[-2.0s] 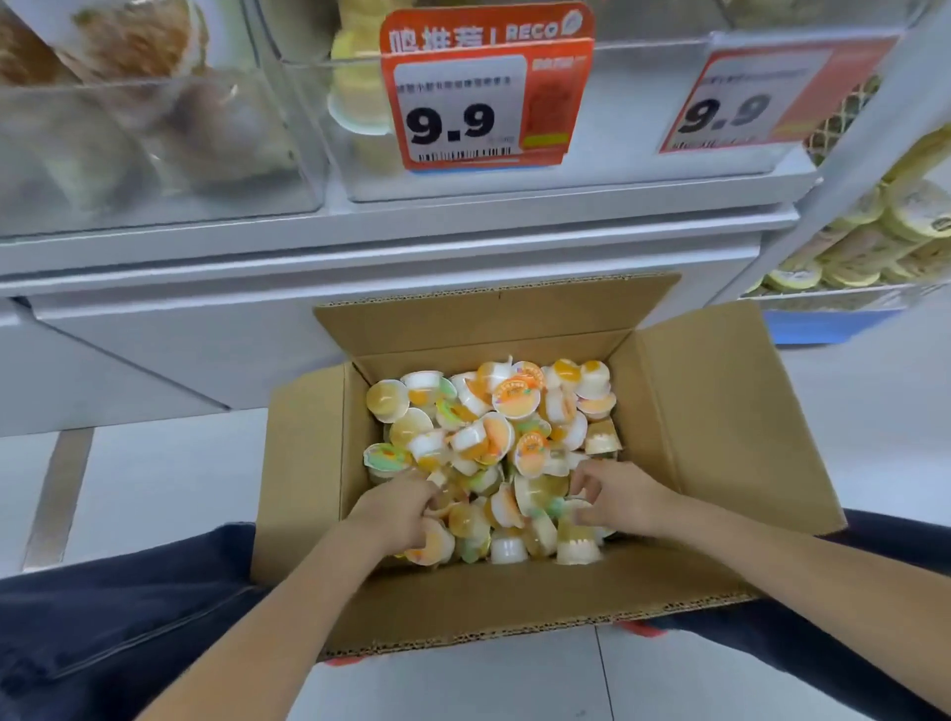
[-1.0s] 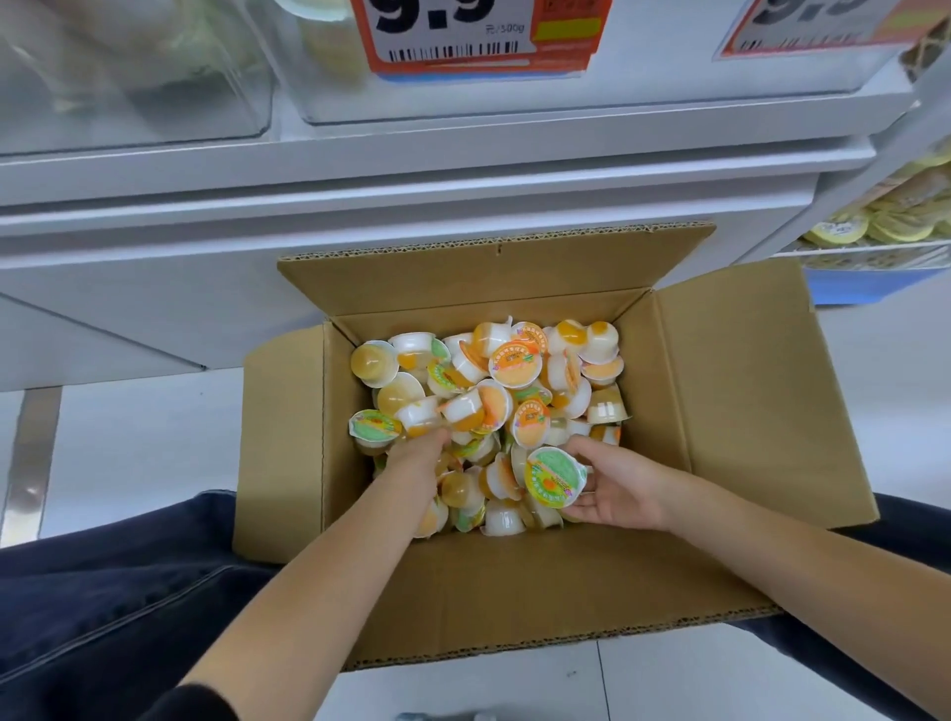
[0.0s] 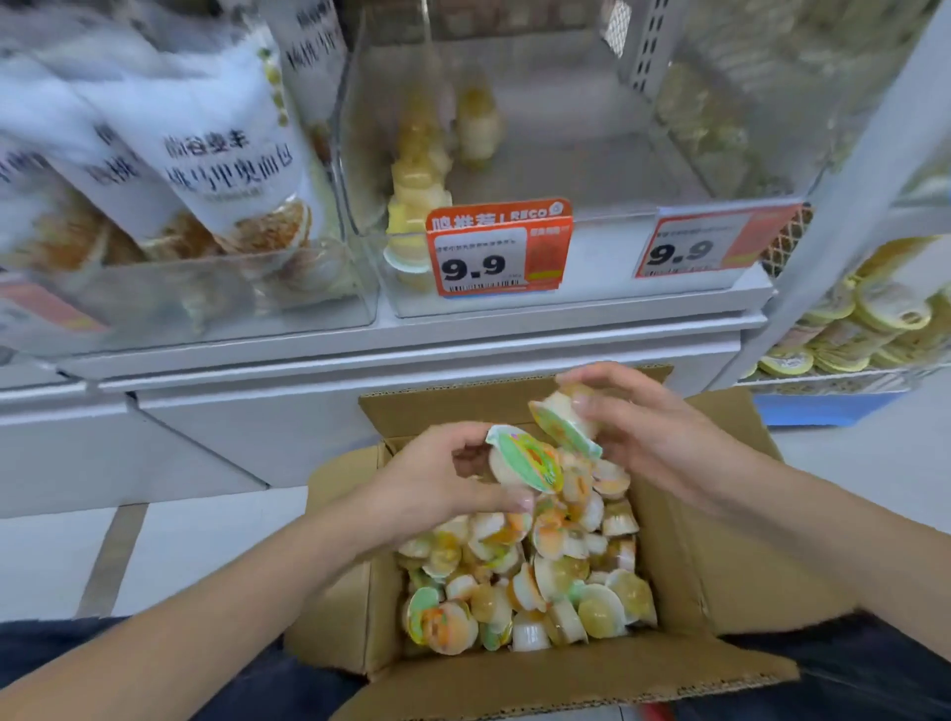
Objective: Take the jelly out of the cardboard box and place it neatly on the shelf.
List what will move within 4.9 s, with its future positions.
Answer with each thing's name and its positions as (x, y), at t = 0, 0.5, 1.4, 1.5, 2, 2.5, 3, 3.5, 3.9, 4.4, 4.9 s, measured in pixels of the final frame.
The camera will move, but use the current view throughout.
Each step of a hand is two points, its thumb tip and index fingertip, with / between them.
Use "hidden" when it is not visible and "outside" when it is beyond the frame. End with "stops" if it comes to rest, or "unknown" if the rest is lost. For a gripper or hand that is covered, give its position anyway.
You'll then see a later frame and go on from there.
green-lidded yellow jelly cup: (565, 422) (538, 309) (560, 348) (564, 339) (541, 85) (497, 148) (482, 144) stops
green-lidded yellow jelly cup: (522, 459) (514, 371) (502, 380) (502, 371) (514, 125) (483, 174) (476, 173) (477, 177) (477, 177) hidden hidden
left hand: (536, 507)/(540, 460) (530, 325)/(562, 319) (544, 345)/(575, 360) (540, 326)/(571, 351) (442, 275)/(435, 276) (432, 251)/(433, 275) (436, 255)/(437, 271) (436, 269)/(436, 275) (462, 390)/(459, 372) (464, 523)/(463, 502) (452, 549)/(433, 509)
right hand: (567, 405)/(549, 387) (547, 345)/(522, 260) (530, 414)/(495, 304) (533, 406)/(501, 294) (501, 136)/(524, 90) (468, 190)/(484, 141) (462, 178)/(477, 133) (476, 175)/(494, 108) (642, 246)/(645, 157) (601, 520)/(593, 481) (596, 596)/(588, 567)

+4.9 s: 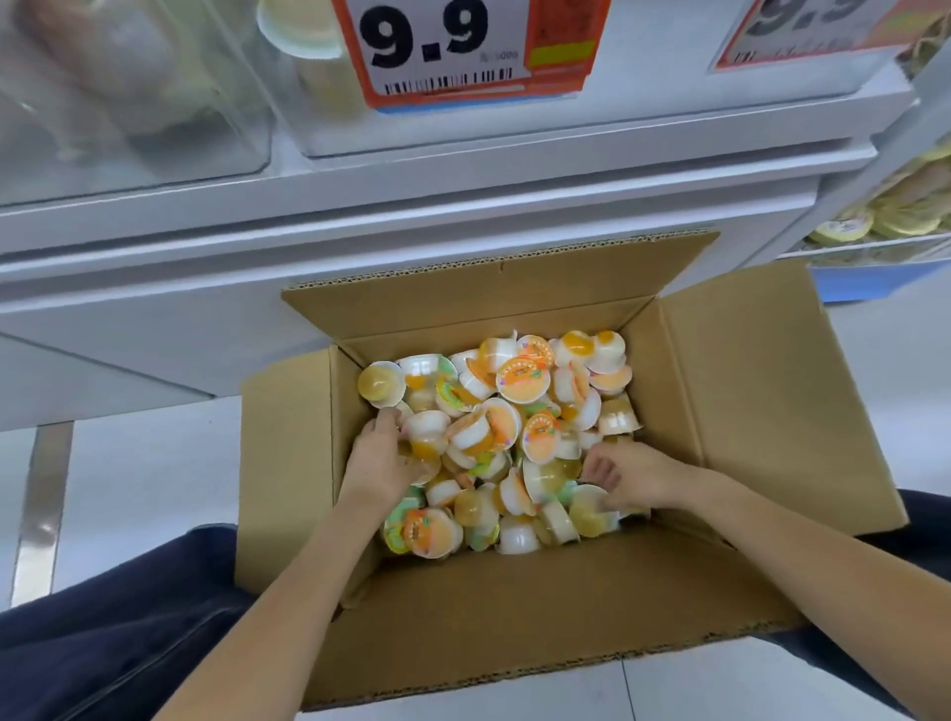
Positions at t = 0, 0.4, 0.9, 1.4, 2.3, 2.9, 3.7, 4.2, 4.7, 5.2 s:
green-lidded yellow jelly cup: (591, 510) (586, 520) (575, 487) (587, 472) (571, 447) (712, 5) (709, 101) outside outside outside
green-lidded yellow jelly cup: hidden hidden hidden hidden (431, 473) (597, 169) (570, 247) outside outside outside
left hand: (431, 465)/(407, 422) (437, 464)/(417, 406) (467, 405)/(456, 374) (433, 477)/(419, 494) (423, 497)/(454, 436) unknown
right hand: (592, 505)/(583, 474) (606, 528)/(564, 506) (572, 498)/(559, 467) (594, 444)/(579, 468) (581, 414)/(552, 443) unknown

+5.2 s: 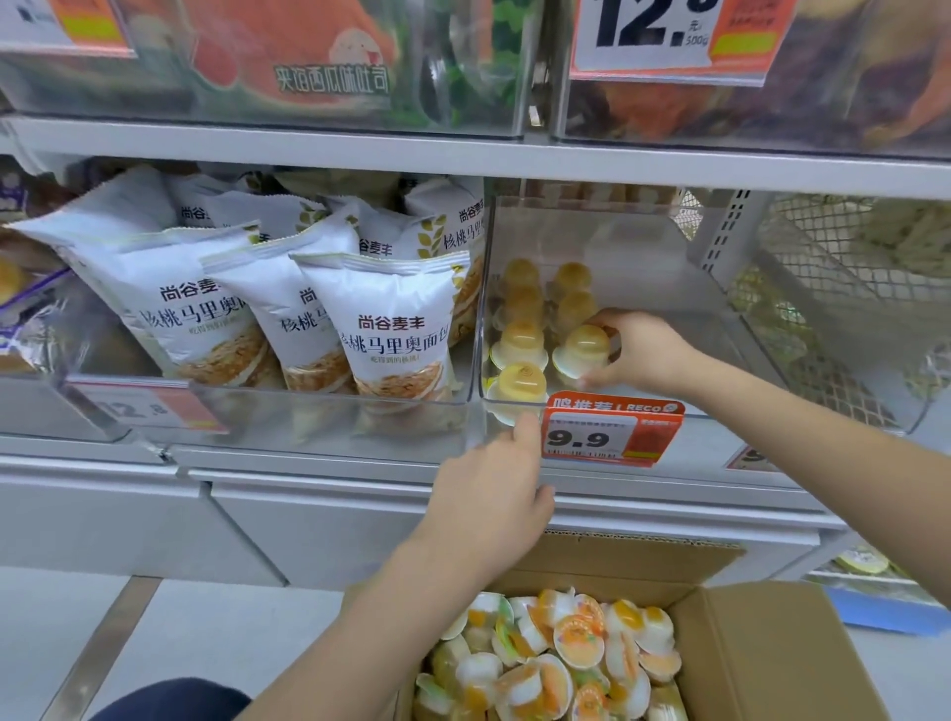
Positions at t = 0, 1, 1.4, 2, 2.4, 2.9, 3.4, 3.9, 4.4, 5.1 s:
green-lidded yellow jelly cup: hidden outside outside outside (645, 683) (679, 567) (645, 561) (665, 582) (663, 582) (698, 321)
green-lidded yellow jelly cup: hidden hidden hidden hidden (519, 633) (590, 555) (578, 557) (596, 584) (597, 584) (642, 338)
left hand: (555, 467)/(536, 439) (472, 629)/(488, 615) (446, 705)/(457, 658) outside/(451, 688) (521, 603)/(531, 606) (592, 530)/(626, 573) (605, 527)/(620, 525) (637, 554)/(648, 547) (634, 572)/(651, 557) (547, 465)/(550, 449)
right hand: (572, 383)/(575, 329) (702, 694)/(703, 663) outside outside (644, 649)/(640, 662) (678, 529)/(635, 536) (623, 567)/(610, 498) (614, 632)/(601, 507) (611, 625)/(602, 514) (652, 369)/(646, 300)

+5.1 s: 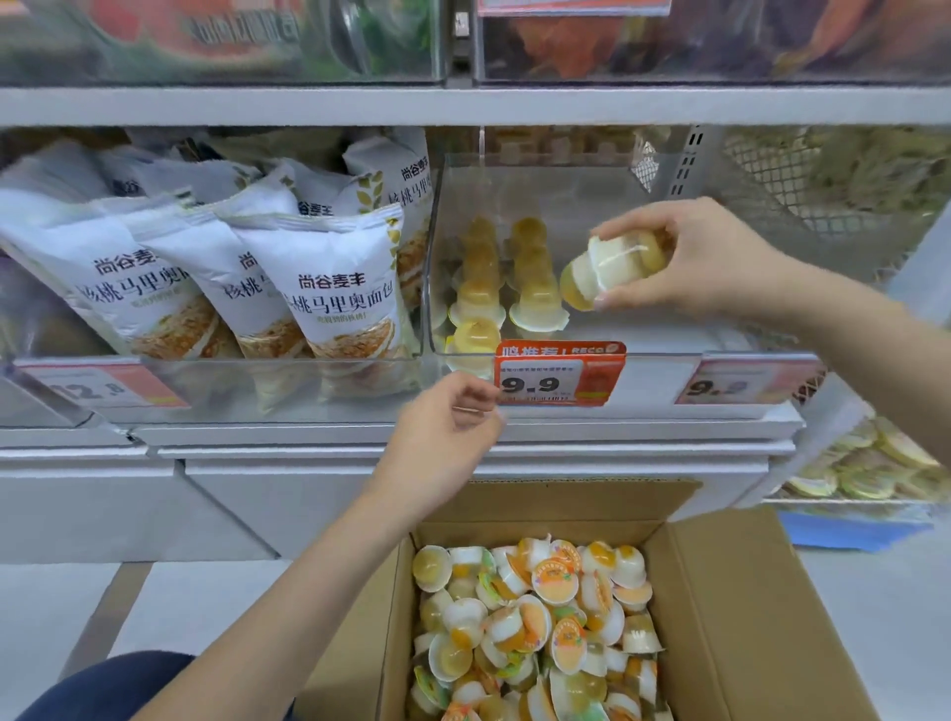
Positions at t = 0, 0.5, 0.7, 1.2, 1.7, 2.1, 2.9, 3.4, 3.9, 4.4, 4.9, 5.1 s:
green-lidded yellow jelly cup: (629, 257) (552, 328) (553, 340) (548, 342) (541, 334) stops
green-lidded yellow jelly cup: hidden hidden hidden hidden hidden hidden hidden hidden hidden (613, 641) (642, 516) (651, 479)
green-lidded yellow jelly cup: hidden hidden hidden hidden hidden hidden hidden hidden hidden (503, 590) (571, 516) (585, 499)
left hand: (501, 410)/(504, 396) (497, 399)/(502, 391) (497, 396)/(502, 389) (497, 402)/(502, 391) (497, 404)/(499, 392) (494, 485)/(493, 470) (457, 664)/(448, 654) (477, 655)/(437, 639) (471, 654)/(441, 650) (503, 581)/(500, 590) (583, 514)/(608, 490) (607, 492)/(617, 470)
right hand: (592, 309)/(586, 243) (547, 360)/(505, 334) (547, 349)/(513, 348) (540, 345)/(508, 347) (546, 375)/(500, 326) (633, 389)/(630, 330) outside/(609, 688) outside/(600, 713) (610, 709)/(610, 713) (635, 627)/(643, 634) (656, 494)/(677, 508) (659, 479)/(683, 495)

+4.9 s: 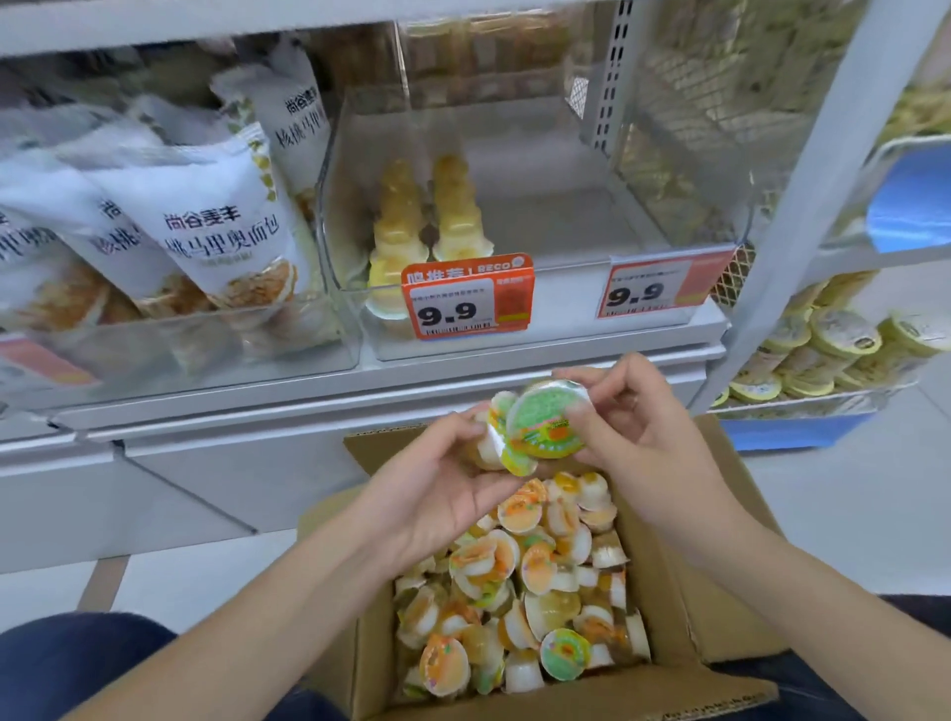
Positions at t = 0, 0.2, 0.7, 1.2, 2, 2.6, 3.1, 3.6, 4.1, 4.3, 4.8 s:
green-lidded yellow jelly cup: (548, 419) (553, 381) (514, 407) (535, 438) (570, 142) (510, 171) stops
green-lidded yellow jelly cup: (498, 437) (505, 416) (478, 438) (479, 439) (533, 168) hidden hidden (502, 197) stops
left hand: (498, 428)/(532, 407) (513, 400)/(536, 386) (504, 434)/(528, 391) (520, 482)/(527, 427) (452, 360)/(439, 307) (441, 355)/(438, 315) (442, 353)/(437, 316) (442, 371)/(429, 339) (448, 551)/(455, 525) (447, 607)/(445, 584) (405, 624)/(417, 598)
right hand: (566, 399)/(586, 408) (567, 383)/(587, 393) (505, 453)/(516, 362) (504, 484)/(494, 390) (528, 179)/(543, 146) (495, 205)/(510, 163) (496, 201)/(509, 167) (562, 193)/(558, 156) (617, 527)/(586, 502) (598, 588)/(590, 566) (559, 654)/(568, 632)

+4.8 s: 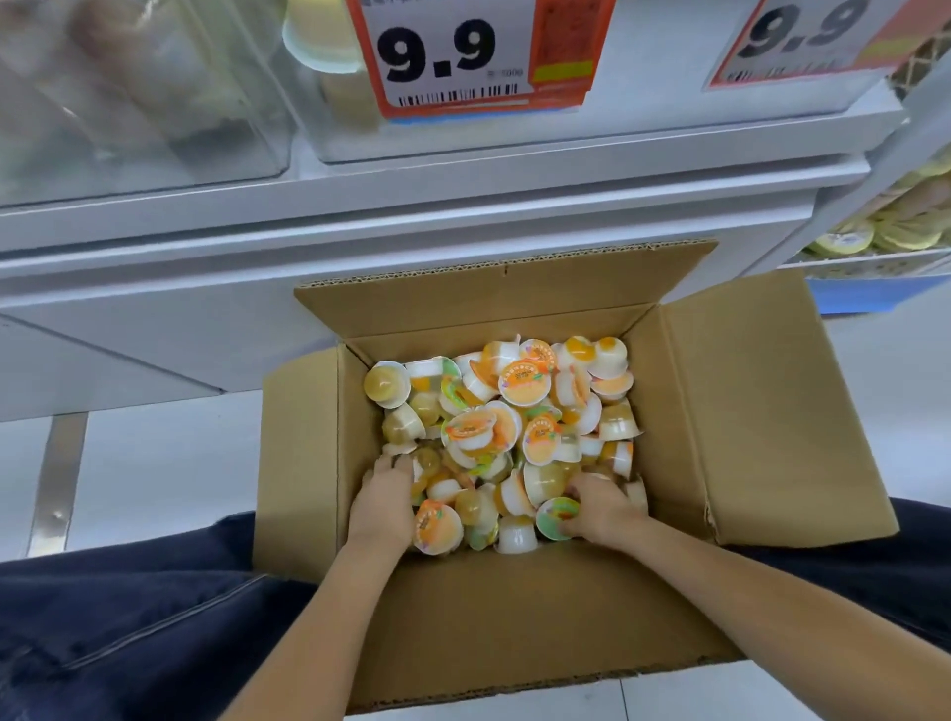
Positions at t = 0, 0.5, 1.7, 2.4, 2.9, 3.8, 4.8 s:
green-lidded yellow jelly cup: (559, 517) (558, 519) (569, 438) hidden hidden (696, 75) outside
green-lidded yellow jelly cup: hidden hidden (433, 388) (485, 206) (458, 248) (508, 219) outside
left hand: (395, 491)/(407, 465) (416, 498)/(420, 483) (417, 388)/(418, 371) (553, 308)/(548, 116) (591, 329)/(539, 116) (554, 306)/(528, 70) (350, 90)/(339, 67)
right hand: (557, 520)/(567, 498) (548, 515)/(568, 492) (556, 419)/(554, 415) (574, 64)/outside (475, 290)/(502, 123) (506, 221)/(512, 133) outside

